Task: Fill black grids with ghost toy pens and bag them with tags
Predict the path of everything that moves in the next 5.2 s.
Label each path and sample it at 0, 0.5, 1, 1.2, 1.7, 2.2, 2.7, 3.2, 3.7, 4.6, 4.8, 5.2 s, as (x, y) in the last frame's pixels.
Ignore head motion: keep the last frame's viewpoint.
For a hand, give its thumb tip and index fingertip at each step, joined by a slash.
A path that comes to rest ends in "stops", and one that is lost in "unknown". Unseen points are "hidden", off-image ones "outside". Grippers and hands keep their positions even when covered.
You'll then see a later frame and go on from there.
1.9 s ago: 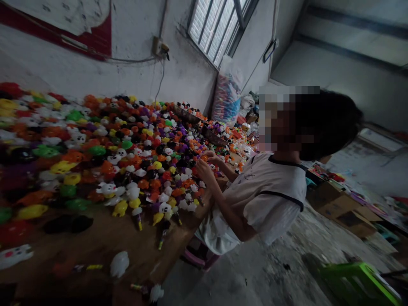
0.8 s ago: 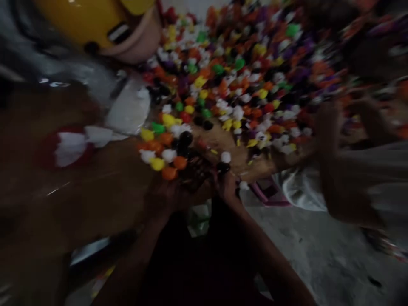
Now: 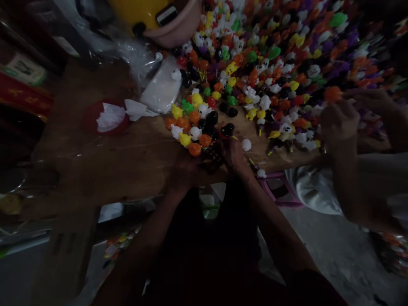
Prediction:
black-topped toy pen: (236, 141) (230, 129) (228, 104) hidden hidden hidden hidden hidden hidden hidden hidden hidden
yellow ghost pen with orange collar: hidden hidden hidden hidden hidden hidden hidden hidden (199, 156) (202, 157) (202, 158) (195, 170)
left hand: (194, 164)/(201, 158) (193, 159)/(198, 156) (196, 158)/(199, 152) (196, 157)/(200, 153) (196, 158)/(201, 150) (194, 156)/(198, 150) (193, 157)/(196, 150) (194, 158)/(198, 150) (194, 158)/(199, 154) (198, 158)/(205, 152) (198, 160)/(205, 156) (198, 179)/(199, 160)

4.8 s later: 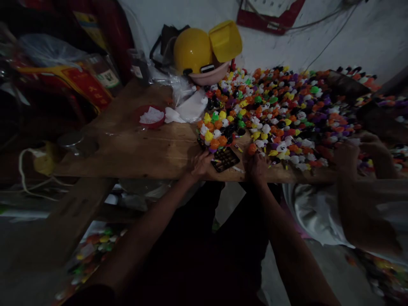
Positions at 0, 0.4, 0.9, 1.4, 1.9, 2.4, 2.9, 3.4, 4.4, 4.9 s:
black grid filled with toy pens: (218, 142) (218, 142) (218, 142) (218, 142) (216, 137) (218, 139) (217, 142) (218, 145) (216, 148) (217, 154)
yellow ghost pen with orange collar: (213, 160) (206, 167) (217, 174) (222, 168) (228, 150) (227, 149) (235, 142) (241, 136) (233, 142) (233, 142)
left hand: (209, 160)/(215, 159) (207, 175)/(211, 160) (215, 187)/(221, 168) (226, 181)/(222, 169) (209, 164)/(209, 156) (215, 165)/(211, 156) (212, 162)/(209, 156) (211, 158)/(211, 158) (206, 167)/(209, 162) (200, 171)/(204, 170)
right hand: (253, 158)/(252, 158) (252, 157)/(252, 153) (225, 176)/(218, 171) (227, 180)/(223, 174) (216, 160)/(216, 161) (216, 161)/(217, 163) unknown

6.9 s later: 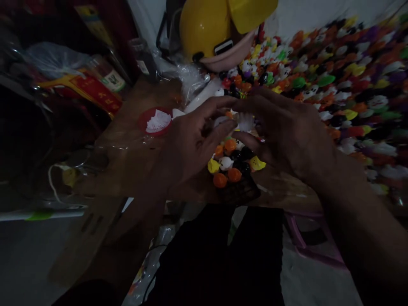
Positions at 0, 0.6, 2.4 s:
white ghost pen: (237, 122) (230, 142) (223, 153)
left hand: (235, 125)/(240, 100) (229, 147)/(231, 130) (213, 148)/(217, 144)
right hand: (229, 132)/(224, 112) (247, 132)/(250, 139) (219, 152)/(222, 155)

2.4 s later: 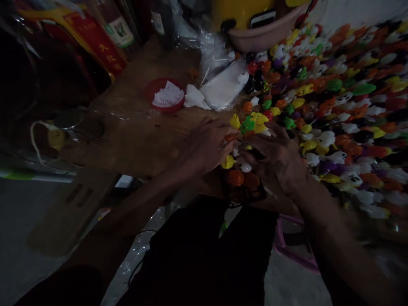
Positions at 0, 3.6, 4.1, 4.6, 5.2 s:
black grid filled with toy pens: (244, 166) hidden (248, 167) (263, 170) (249, 161)

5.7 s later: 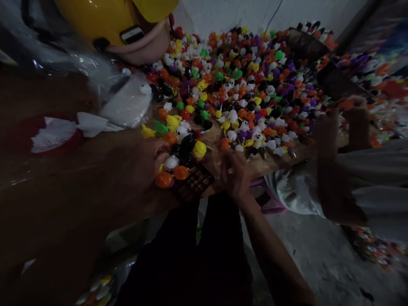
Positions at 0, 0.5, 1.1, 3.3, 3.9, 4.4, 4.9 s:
black grid filled with toy pens: (179, 158) (184, 158) (179, 162) (174, 158) (174, 158) (174, 155) (172, 153)
white ghost pen with purple collar: (258, 137) (254, 132) (186, 131) hidden (161, 140) (164, 143) hidden
right hand: (225, 157)/(219, 149) (237, 134)/(238, 139) (207, 128)/(211, 126) unknown

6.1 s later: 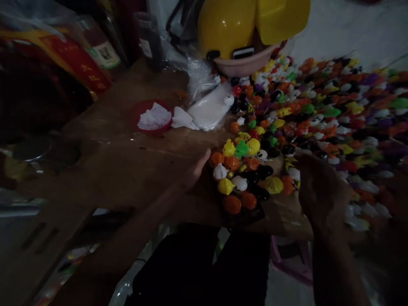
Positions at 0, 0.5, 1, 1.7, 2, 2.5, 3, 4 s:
black grid filled with toy pens: (241, 178) (253, 189) (246, 186) (242, 186) (240, 184) (240, 186) (242, 183) (239, 179)
orange pumpkin pen: (288, 184) (288, 184) (285, 184) (307, 173) (306, 180) (312, 178) (282, 170) (254, 167)
left hand: (213, 145)/(221, 147) (263, 179)/(265, 151) (259, 185)/(261, 157) (251, 223)/(250, 195) (234, 215)/(241, 198) (240, 220)/(251, 204) (263, 200)/(259, 177) (260, 197)/(258, 178)
right hand: (300, 165)/(292, 155) (310, 195)/(304, 197) (290, 168)/(285, 171) (349, 177)/(333, 178) (366, 188)/(345, 181) (369, 192)/(337, 186) (313, 171)/(303, 164) (260, 163)/(261, 152)

